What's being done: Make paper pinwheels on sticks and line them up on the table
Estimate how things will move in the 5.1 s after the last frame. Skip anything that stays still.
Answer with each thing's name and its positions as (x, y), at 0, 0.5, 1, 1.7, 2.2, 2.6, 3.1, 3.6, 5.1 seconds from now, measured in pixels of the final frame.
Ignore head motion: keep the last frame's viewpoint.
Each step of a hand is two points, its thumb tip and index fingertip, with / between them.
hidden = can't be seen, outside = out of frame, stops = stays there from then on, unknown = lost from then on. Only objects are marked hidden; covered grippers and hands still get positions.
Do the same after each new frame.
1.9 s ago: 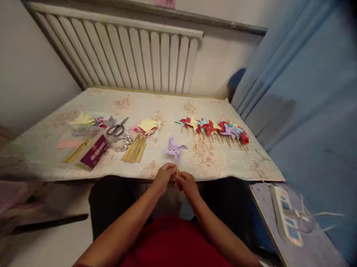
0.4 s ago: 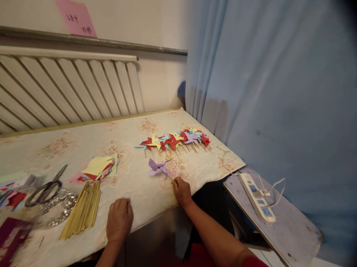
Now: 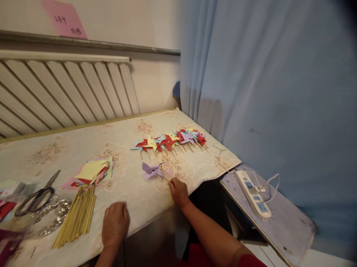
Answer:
purple paper pinwheel on a stick: (153, 171) (151, 172) (152, 171) (188, 140) (198, 139) (195, 138) (182, 140) stops
right hand: (170, 183)/(170, 184) (170, 183)/(170, 185) (171, 182)/(170, 185) (199, 159)/(198, 162) (206, 156)/(206, 158) (205, 156)/(204, 157) (190, 156)/(189, 159) (187, 155)/(188, 156) (187, 159)/(189, 159)

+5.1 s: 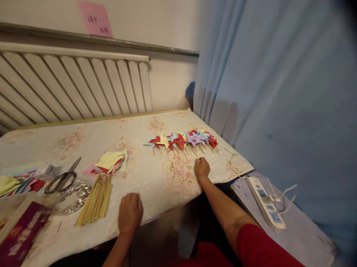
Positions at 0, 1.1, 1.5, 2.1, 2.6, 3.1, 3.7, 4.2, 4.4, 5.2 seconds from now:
yellow slit paper square: (109, 159) (109, 159) (109, 159) (109, 159) (109, 159) (109, 159) (109, 159) (107, 164) (108, 164) (116, 151)
left hand: (138, 198)/(139, 198) (138, 198)/(139, 199) (137, 198)/(139, 200) (137, 194)/(138, 197) (137, 193)/(139, 195) (138, 195)/(139, 195) (137, 195)/(139, 195) (137, 196)/(139, 196) (137, 196)/(140, 196) (133, 191)/(137, 192)
right hand: (198, 159)/(199, 159) (184, 175)/(184, 177) (183, 175)/(183, 177) (183, 176)/(184, 177) (183, 177)/(184, 178) (149, 166)/(149, 167) (115, 169)/(107, 165) (114, 169)/(108, 166) (112, 168)/(112, 169) (118, 147)/(117, 147)

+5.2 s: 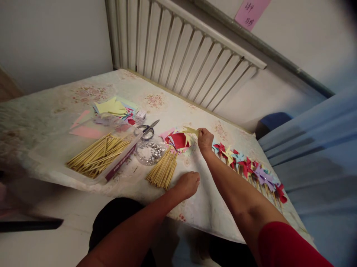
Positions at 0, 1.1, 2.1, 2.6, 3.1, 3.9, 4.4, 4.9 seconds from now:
yellow slit paper square: (191, 132) (180, 132) (195, 155) (195, 158) (199, 167) (207, 168) (211, 167) (211, 167)
left hand: (197, 181)/(198, 184) (196, 180)/(197, 183) (196, 159)/(195, 151) (198, 161)/(197, 154) (202, 170)/(200, 165) (200, 165)/(199, 157) (204, 175)/(210, 165) (204, 171)/(203, 175)
right hand: (200, 131)/(197, 130) (190, 127)/(186, 127) (205, 158)/(206, 160) (205, 165)/(203, 163) (208, 166)/(207, 167) (209, 168)/(210, 164) stops

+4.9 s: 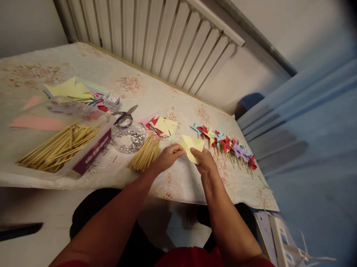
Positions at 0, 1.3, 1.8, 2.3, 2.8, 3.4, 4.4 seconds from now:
yellow slit paper square: (192, 148) (188, 150) (188, 150) (187, 147) (185, 146) (181, 147) (181, 148)
left hand: (184, 152)/(184, 156) (182, 154)/(179, 155) (182, 154)/(178, 155) (181, 148)/(177, 144) (183, 151)/(183, 149) (180, 150)/(178, 155) (181, 149)/(181, 149)
right hand: (190, 149)/(191, 145) (185, 151)/(185, 149) (184, 153)/(184, 149) (187, 149)/(189, 143) (185, 148)/(187, 143) (182, 149)/(183, 146) (192, 162)/(193, 156)

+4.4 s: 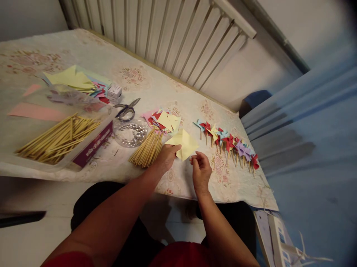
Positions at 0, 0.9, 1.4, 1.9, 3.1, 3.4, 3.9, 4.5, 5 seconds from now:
right hand: (195, 159)/(196, 153) (188, 151)/(187, 155) (189, 151)/(188, 155) (189, 151)/(188, 156) (188, 151)/(187, 155) (188, 151)/(187, 154) (187, 151)/(186, 154) (198, 152)/(198, 151) (190, 151)/(188, 152)

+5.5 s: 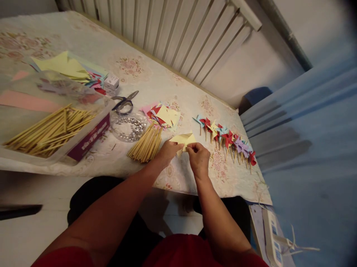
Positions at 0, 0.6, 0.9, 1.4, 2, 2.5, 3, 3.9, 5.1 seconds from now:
yellow slit paper square: (185, 140) (185, 141) (184, 141) (188, 148) (188, 153) (190, 152) (190, 145) (186, 143) (186, 142)
left hand: (186, 145)/(186, 145) (186, 146)/(186, 146) (186, 146)/(187, 146) (187, 151)/(191, 147) (184, 155)/(188, 154) (189, 148)/(188, 152) (189, 145)/(190, 145) (186, 145)/(187, 143) (186, 145)/(185, 148)
right hand: (189, 147)/(187, 148) (189, 147)/(187, 148) (190, 147)/(189, 147) (194, 146)/(192, 145) (187, 153)/(189, 153) (189, 152)/(189, 150) (192, 143)/(191, 141) (190, 145)/(188, 143) (188, 148)/(186, 152)

